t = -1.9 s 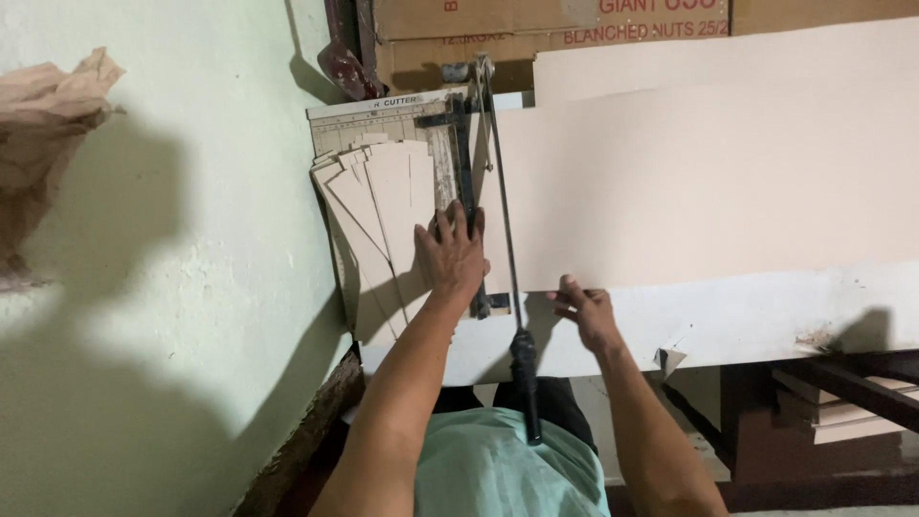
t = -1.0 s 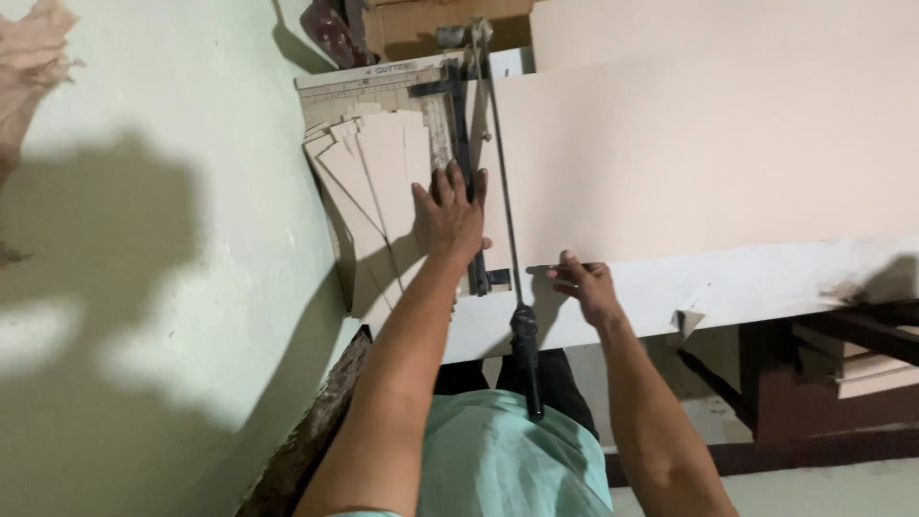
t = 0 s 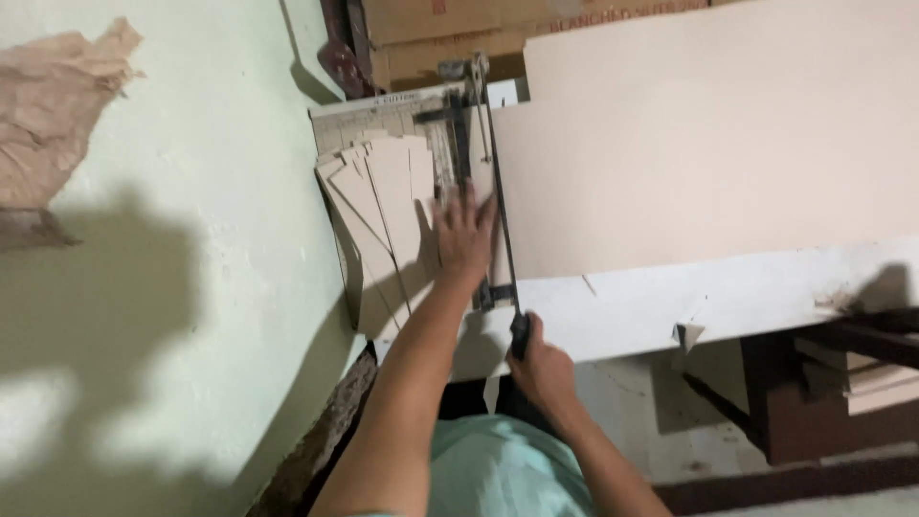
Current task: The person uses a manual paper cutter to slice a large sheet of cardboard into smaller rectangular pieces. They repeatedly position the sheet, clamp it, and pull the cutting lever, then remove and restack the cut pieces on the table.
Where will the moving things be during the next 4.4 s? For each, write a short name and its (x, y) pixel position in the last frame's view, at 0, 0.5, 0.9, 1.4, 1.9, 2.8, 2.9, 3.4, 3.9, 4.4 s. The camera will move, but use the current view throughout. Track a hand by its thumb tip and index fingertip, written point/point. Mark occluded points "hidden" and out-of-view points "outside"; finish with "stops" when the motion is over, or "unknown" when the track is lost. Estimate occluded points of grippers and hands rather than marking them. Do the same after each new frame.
large beige cardboard sheet: (711, 178) (703, 180) (692, 196) (697, 172) (697, 172) (681, 172) (679, 171) (695, 172) (701, 168) (674, 179)
narrow cardboard strip: (485, 180) (419, 239) (416, 203) (416, 203) (416, 203) hidden hidden hidden hidden hidden
narrow cardboard strip: hidden hidden hidden hidden (486, 195) (414, 202) (414, 202) (414, 202) hidden hidden
narrow cardboard strip: hidden hidden hidden hidden hidden hidden hidden (480, 180) (429, 223) (410, 205)
left hand: (500, 261)/(490, 207) (454, 316)/(452, 315) (480, 267)/(482, 224) (489, 269)/(476, 212) (474, 224)/(491, 228) (483, 260)/(476, 199) (480, 257)/(473, 204) (478, 250)/(479, 199) (456, 304)/(451, 310) (489, 263)/(475, 210)
right hand: (512, 353)/(532, 317) (597, 254)/(604, 272) (563, 283)/(556, 295) (503, 360)/(536, 299) (535, 337)/(542, 307) (551, 272)/(548, 288) (546, 279)/(547, 297) (508, 358)/(530, 312) (599, 253)/(593, 273) (562, 271)/(558, 282)

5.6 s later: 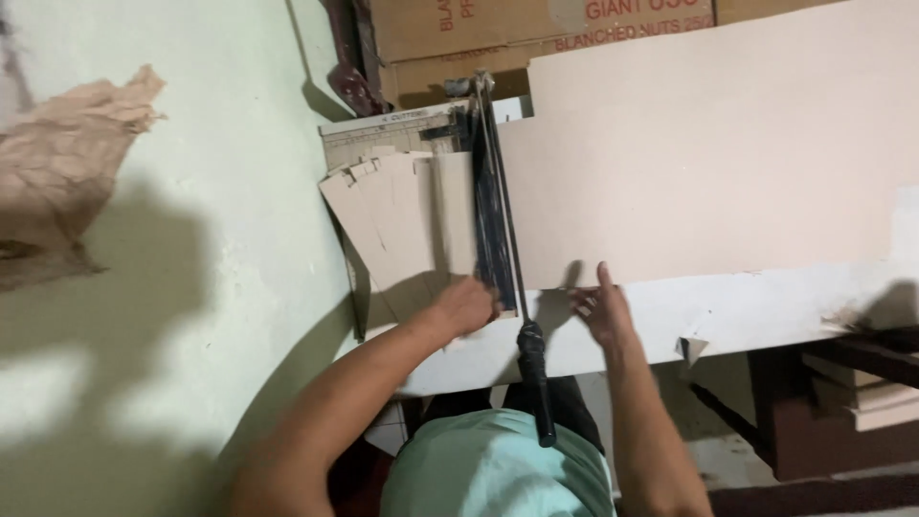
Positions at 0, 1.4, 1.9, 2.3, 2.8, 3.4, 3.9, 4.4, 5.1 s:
large beige cardboard sheet: (696, 190) (683, 179) (692, 171) (683, 207) (654, 195) (658, 179) (658, 179) (672, 191) (649, 179)
narrow cardboard strip: (458, 233) (424, 226) hidden hidden hidden hidden hidden hidden hidden
narrow cardboard strip: hidden (494, 198) (423, 231) (418, 216) (418, 216) (418, 216) (418, 216) hidden hidden
narrow cardboard strip: hidden hidden hidden hidden hidden hidden (491, 188) (442, 242) (421, 207)
left hand: (488, 309)/(480, 316) (477, 225)/(489, 214) (481, 288)/(471, 295) (490, 281)/(489, 261) (481, 278)/(484, 262) (492, 266)/(483, 206) (492, 268)/(487, 207) (486, 306)/(481, 316) (505, 280)/(478, 212)
right hand: (598, 265)/(598, 285) (534, 354)/(546, 320) (615, 259)/(606, 267) (608, 291)/(608, 303) (581, 284)/(575, 289) (565, 280)/(563, 295) (518, 360)/(538, 319) (605, 264)/(599, 284) (560, 272)/(556, 297)

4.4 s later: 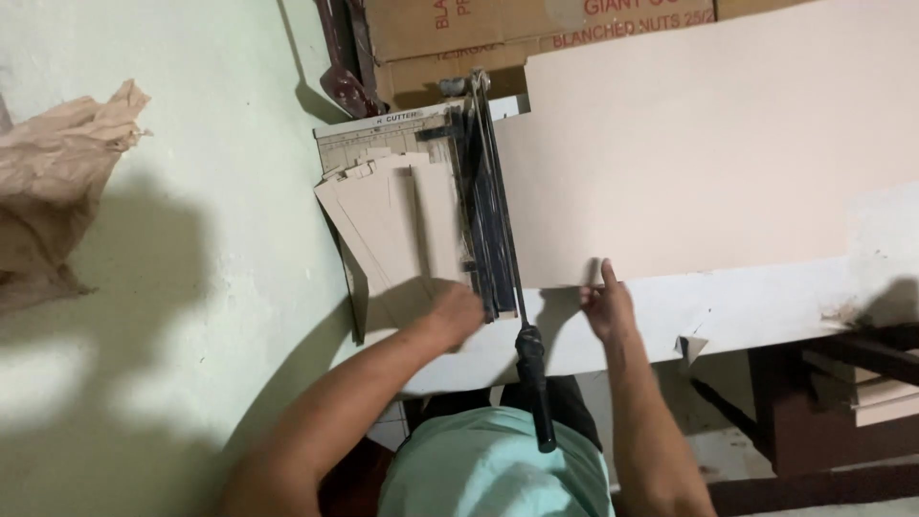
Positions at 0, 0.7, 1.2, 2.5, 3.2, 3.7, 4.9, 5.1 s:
large beige cardboard sheet: (672, 190) (648, 178) (648, 178) (631, 201) (642, 188) (642, 188) (797, 253) (763, 227)
paper cutter lever with black handle: (527, 329) (527, 329) (516, 311) (526, 329) stops
narrow cardboard strip: (439, 241) (418, 208) (418, 208) hidden hidden hidden hidden hidden
narrow cardboard strip: hidden hidden hidden hidden (484, 188) (488, 212) (422, 228) (422, 228)
left hand: (484, 305)/(480, 315) (504, 279)/(476, 210) (492, 271)/(485, 208) (498, 268)/(485, 208) (492, 273)/(484, 212) (482, 269)/(503, 251) (460, 354)/(454, 329) (457, 365)/(450, 341)
right hand: (604, 263)/(598, 282) (559, 272)/(555, 296) (515, 355)/(531, 321) (572, 282)/(566, 292) (509, 364)/(529, 320) (532, 360)/(538, 319) outside (879, 149)/(902, 108)

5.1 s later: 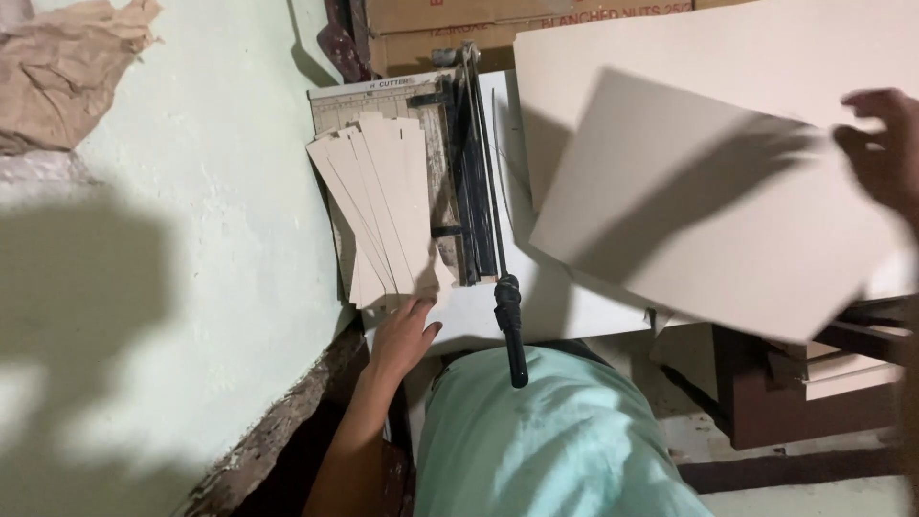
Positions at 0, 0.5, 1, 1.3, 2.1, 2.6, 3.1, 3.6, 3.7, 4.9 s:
large beige cardboard sheet: (725, 204) (644, 192) (629, 198) (604, 189) (608, 159) (608, 159) (608, 159) (589, 169) (589, 165) (601, 159)
narrow cardboard strip: hidden hidden hidden hidden hidden (474, 165) (426, 206) (411, 178) stops
left hand: (439, 324)/(432, 303) (446, 339)/(441, 320) (463, 321)/(459, 303) (469, 305)/(463, 291) (474, 235)/(469, 176) (477, 234)/(470, 175) (474, 279)/(466, 282) (458, 231)/(460, 205) (475, 233)/(469, 186) (476, 239)/(471, 180)
right hand: (825, 130)/(844, 93) (584, 260)/(570, 273) (574, 276)/(573, 288) (553, 271)/(550, 284) (534, 257)/(535, 271) (496, 318)/(509, 282) (574, 243)/(590, 258) (557, 255)/(557, 259) (557, 250)/(555, 253) (494, 325)/(509, 283)

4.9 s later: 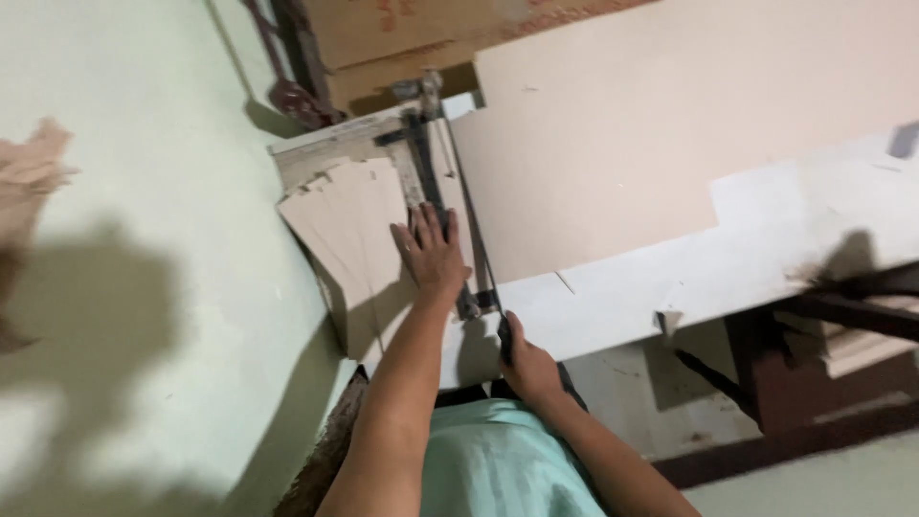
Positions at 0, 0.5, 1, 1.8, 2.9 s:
large beige cardboard sheet: (586, 172) (589, 174) (569, 184) (570, 167) (579, 197)
narrow cardboard strip: (455, 198) (396, 238) (384, 216) (384, 216) hidden
narrow cardboard strip: hidden hidden hidden (449, 188) (390, 240)
left hand: (468, 272)/(454, 212) (443, 329)/(443, 325) (466, 267)/(453, 221) (473, 271)/(455, 210) (441, 298)/(447, 285)
right hand: (500, 358)/(510, 312) (578, 251)/(582, 264) (550, 267)/(546, 279) (500, 345)/(514, 314) (575, 272)/(583, 282)

